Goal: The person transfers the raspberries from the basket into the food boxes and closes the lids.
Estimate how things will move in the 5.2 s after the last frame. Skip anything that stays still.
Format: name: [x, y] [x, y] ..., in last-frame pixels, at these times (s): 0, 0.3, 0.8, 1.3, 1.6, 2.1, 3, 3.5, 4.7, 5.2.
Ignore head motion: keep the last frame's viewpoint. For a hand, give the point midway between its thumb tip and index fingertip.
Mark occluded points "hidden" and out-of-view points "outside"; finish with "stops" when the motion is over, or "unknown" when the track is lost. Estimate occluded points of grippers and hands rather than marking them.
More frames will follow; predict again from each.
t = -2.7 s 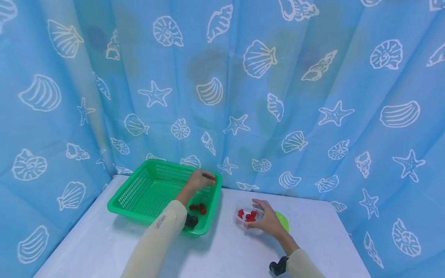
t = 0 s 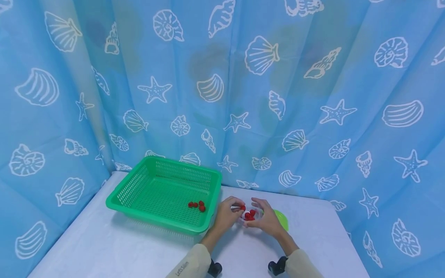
left hand: [248, 204] [248, 206] [249, 207] [249, 209] [249, 209] [251, 204] [218, 164] [208, 181] [207, 200] [207, 198]

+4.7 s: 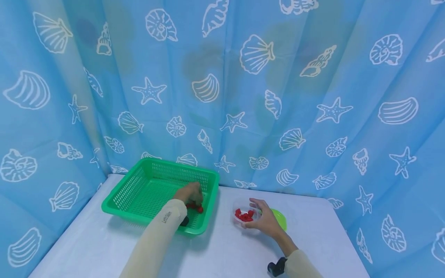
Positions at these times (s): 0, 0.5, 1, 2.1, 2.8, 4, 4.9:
red raspberry: [199, 204] [199, 203] [203, 194] [212, 178] [232, 176] [242, 205] [241, 212]
left hand: [205, 201] [205, 199] [209, 192] [217, 174] [238, 174] [247, 200] [247, 208]

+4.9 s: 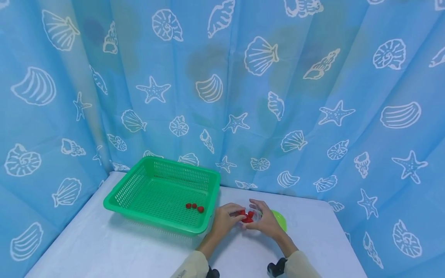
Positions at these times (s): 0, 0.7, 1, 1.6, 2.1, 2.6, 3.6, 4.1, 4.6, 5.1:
left hand: [248, 209] [249, 210] [249, 210] [249, 210] [248, 188] [229, 163] [199, 175] [194, 195] [196, 200] [194, 202]

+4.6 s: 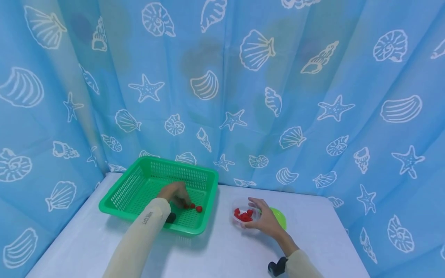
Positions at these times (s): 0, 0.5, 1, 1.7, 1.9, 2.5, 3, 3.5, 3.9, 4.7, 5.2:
red raspberry: [186, 206] [186, 205] [192, 194] [203, 172] [208, 169] [224, 177] [236, 195] [240, 206] [240, 206] [244, 207] [246, 210]
left hand: [194, 200] [192, 201] [198, 191] [210, 172] [214, 169] [230, 176] [242, 192] [246, 202] [246, 203] [250, 206] [253, 209]

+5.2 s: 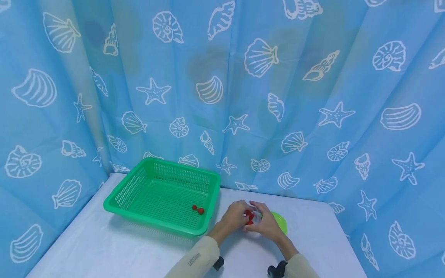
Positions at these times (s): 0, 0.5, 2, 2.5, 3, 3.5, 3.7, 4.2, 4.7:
red raspberry: [194, 207] [194, 207] [194, 207] [195, 207] [195, 208] [195, 200] [195, 196] [200, 185] [218, 171]
left hand: [254, 212] [254, 205] [203, 195] [202, 202] [202, 202] [200, 197] [201, 194] [207, 182] [222, 170]

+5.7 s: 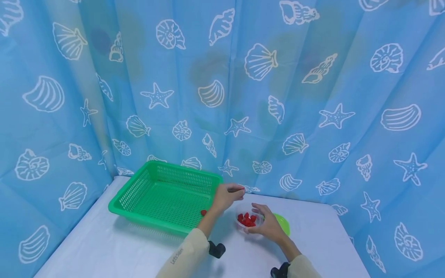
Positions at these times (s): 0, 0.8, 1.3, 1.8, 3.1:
red raspberry: [243, 190] [246, 208] [245, 209] [246, 211] [248, 213]
left hand: [247, 188] [250, 203] [249, 204] [252, 209] [254, 209]

